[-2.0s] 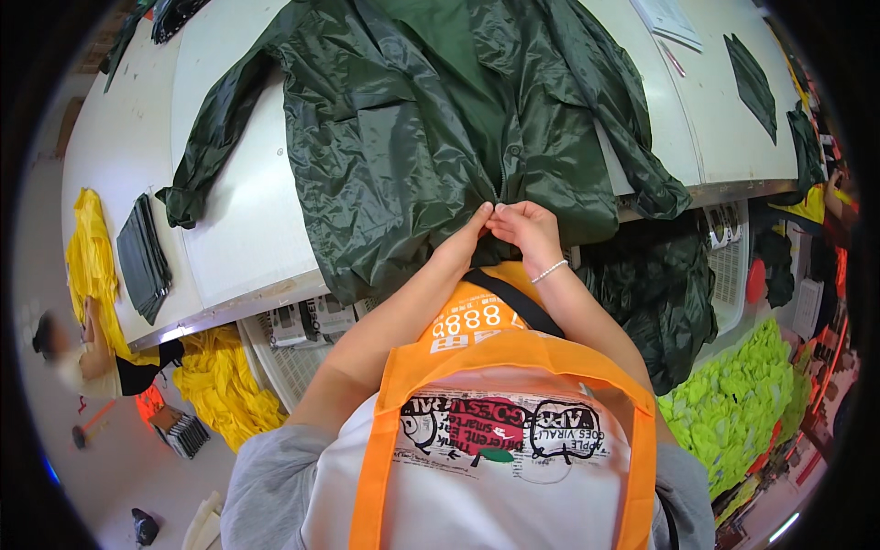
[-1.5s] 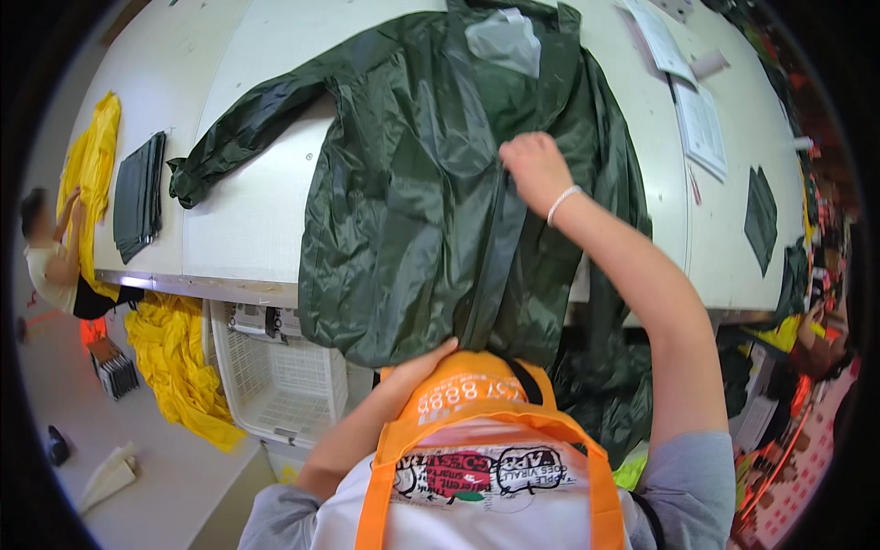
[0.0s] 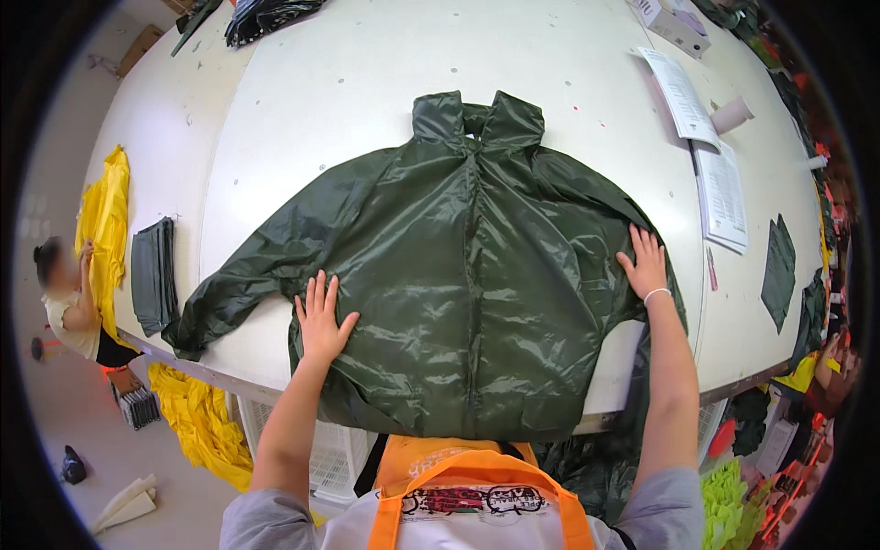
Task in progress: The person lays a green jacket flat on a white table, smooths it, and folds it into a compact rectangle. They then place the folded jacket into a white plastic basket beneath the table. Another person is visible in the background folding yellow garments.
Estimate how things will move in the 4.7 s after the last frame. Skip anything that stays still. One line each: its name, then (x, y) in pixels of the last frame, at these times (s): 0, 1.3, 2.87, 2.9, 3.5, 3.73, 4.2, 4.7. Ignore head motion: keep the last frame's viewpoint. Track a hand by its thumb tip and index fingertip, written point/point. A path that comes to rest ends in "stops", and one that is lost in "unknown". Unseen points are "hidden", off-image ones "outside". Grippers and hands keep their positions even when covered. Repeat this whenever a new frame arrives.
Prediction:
dark green jacket: (470, 282) (454, 246) (459, 309) (458, 311) (461, 323) (453, 314) (457, 324) (464, 301)
left hand: (354, 315)/(333, 278) (455, 138)/(447, 156) (283, 360)/(293, 365) (279, 358)/(289, 364) (268, 353)/(272, 360) (265, 358)/(273, 366) (272, 355)/(275, 361) (356, 284)/(331, 253)
right hand: (620, 256)/(634, 225) (465, 152)/(465, 151) (589, 383)/(577, 379) (590, 383)/(579, 379) (640, 383)/(615, 379) (607, 412)/(593, 408) (655, 374)/(656, 384) (568, 289)/(593, 260)

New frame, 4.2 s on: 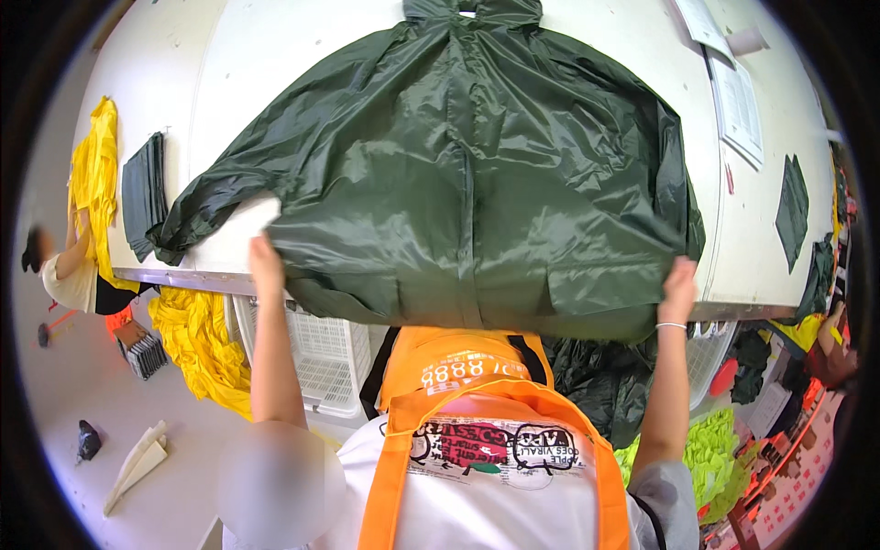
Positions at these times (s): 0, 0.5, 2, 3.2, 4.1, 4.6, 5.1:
dark green jacket: (465, 172) (472, 154) (459, 101) (457, 112) (461, 111) (461, 115) (455, 121)
left hand: (263, 236)/(266, 244) (354, 147)/(328, 117) (451, 54)/(446, 67) (408, 264)/(386, 228) (461, 193)/(449, 203) (455, 180)/(444, 197) (455, 192)/(452, 206)
right hand: (677, 259)/(676, 273) (582, 156)/(607, 129) (460, 69)/(469, 58) (520, 203)/(533, 174) (473, 209)/(474, 202) (474, 204)/(473, 198) (458, 209)/(467, 205)

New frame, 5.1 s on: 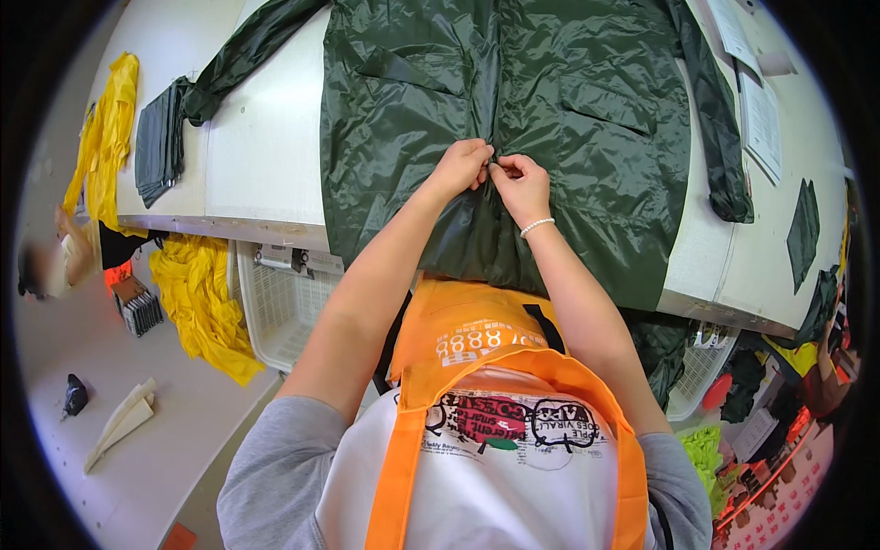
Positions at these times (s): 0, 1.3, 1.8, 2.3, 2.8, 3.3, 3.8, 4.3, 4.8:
dark green jacket: (495, 85) (502, 86) (505, 87) (519, 75) (500, 111) (500, 111) (506, 93) stops
small red-handled thread snips: (748, 181) (748, 181) (748, 181) (748, 181) (734, 165) (679, 116) (569, 90) (426, 90) (380, 114)
left hand: (491, 149)/(486, 163) (491, 235)/(473, 243) (488, 235)/(472, 248) (488, 204)/(487, 163) (478, 263)/(473, 219) (467, 251)/(471, 208) (369, 102)/(361, 105) (361, 114)/(348, 115) (353, 115)/(349, 114)
right hand: (492, 165)/(500, 164) (494, 259)/(508, 251) (485, 255)/(492, 253) (483, 265)/(490, 265) (734, 172)/(740, 174) (690, 107)/(677, 105) (401, 131)/(403, 134) (408, 89)/(412, 86) (370, 115)/(372, 99)

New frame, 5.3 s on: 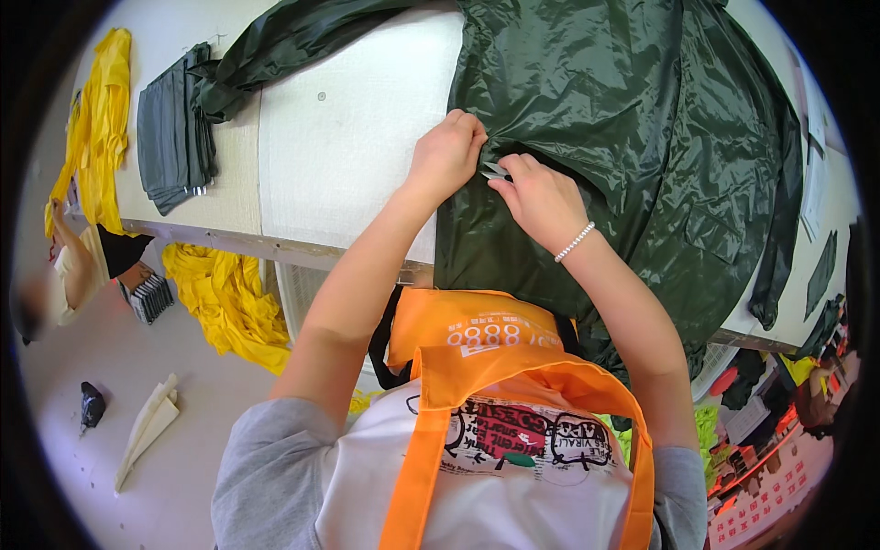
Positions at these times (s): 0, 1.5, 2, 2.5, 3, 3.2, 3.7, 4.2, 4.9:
dark green jacket: (633, 144) (611, 137) (616, 130) (628, 136) (621, 140) (629, 151) (638, 164) (640, 165) (646, 162)
small red-handled thread snips: (498, 173) (635, 133) (651, 148) (632, 186) (605, 211) (498, 310) (575, 399) (581, 414) (607, 433)
left hand: (479, 137)/(475, 134) (381, 344)/(381, 339) (372, 254)/(363, 240) (279, 63)/(214, 72) (277, 134)/(245, 128) (485, 277)/(423, 239) (437, 247)/(454, 240) (468, 306)/(470, 244) (560, 313)/(540, 292)
right hand: (496, 183)/(512, 175) (604, 132)/(604, 129) (615, 134)/(612, 129) (613, 180)/(609, 180) (584, 181)/(577, 171) (480, 249)/(485, 215) (547, 285)/(536, 246) (548, 274)/(545, 257) (610, 196)/(632, 214)

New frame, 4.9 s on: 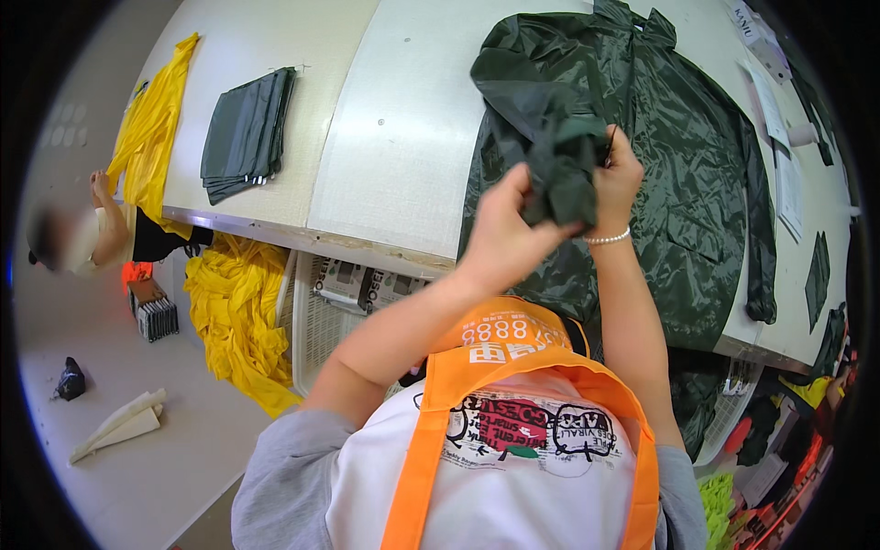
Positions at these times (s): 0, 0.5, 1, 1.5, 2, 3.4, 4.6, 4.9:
dark green jacket: (619, 165) (609, 163) (612, 162) (612, 164) (608, 165) (590, 175) stops
small red-handled thread snips: (601, 197) (620, 214) (597, 263) (595, 277) (562, 263) (433, 292) (446, 207) (456, 216)
left hand: (557, 205)/(540, 188) (437, 178)/(430, 190) (493, 207)/(487, 207) (501, 232)/(499, 219) (468, 243)/(475, 235) (401, 240)/(403, 223) (387, 229)/(388, 204) (383, 218)/(380, 198)
right hand: (577, 140)/(594, 147) (593, 198)/(619, 203) (581, 245)/(595, 247) (581, 262)/(596, 265) (548, 280)/(566, 246) (430, 293)/(428, 268) (433, 219)/(439, 199) (433, 221)/(436, 201)

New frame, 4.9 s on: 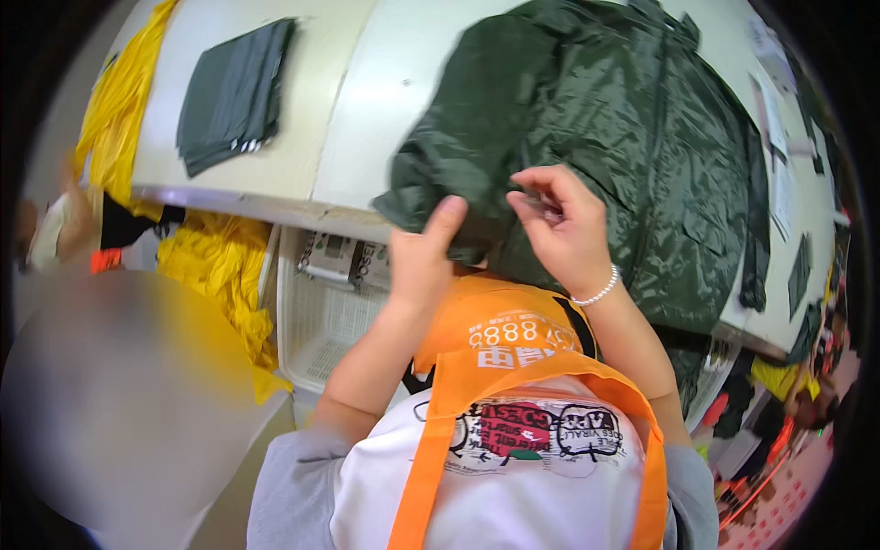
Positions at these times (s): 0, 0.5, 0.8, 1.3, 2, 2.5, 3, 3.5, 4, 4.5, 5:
dark green jacket: (626, 158) (635, 179) (635, 179) (644, 185) (643, 172) (643, 177) (647, 182) (718, 204) (731, 228) (734, 228) (737, 233)
small red-handled thread snips: (540, 203) (683, 243) (710, 253) (721, 202) (710, 197) (714, 197) (718, 237) (769, 278) (777, 292) (778, 295) (787, 303)
left hand: (445, 198)/(434, 172) (466, 207)/(434, 175) (601, 267)/(602, 231) (592, 267)/(599, 232) (708, 235)/(710, 230) (708, 226)/(709, 225) (713, 228)/(711, 225) (660, 289)/(662, 287) (753, 314)/(772, 285) (777, 284)/(783, 267) (776, 292)/(773, 292)
right hand: (512, 206)/(519, 184) (654, 275)/(654, 267) (709, 259)/(714, 242) (711, 207)/(718, 214) (705, 203)/(703, 201) (709, 202)/(706, 208) (718, 242)/(722, 240) (758, 279)/(771, 269) (770, 290)/(768, 289) (774, 290)/(774, 284) (779, 302)/(783, 293)

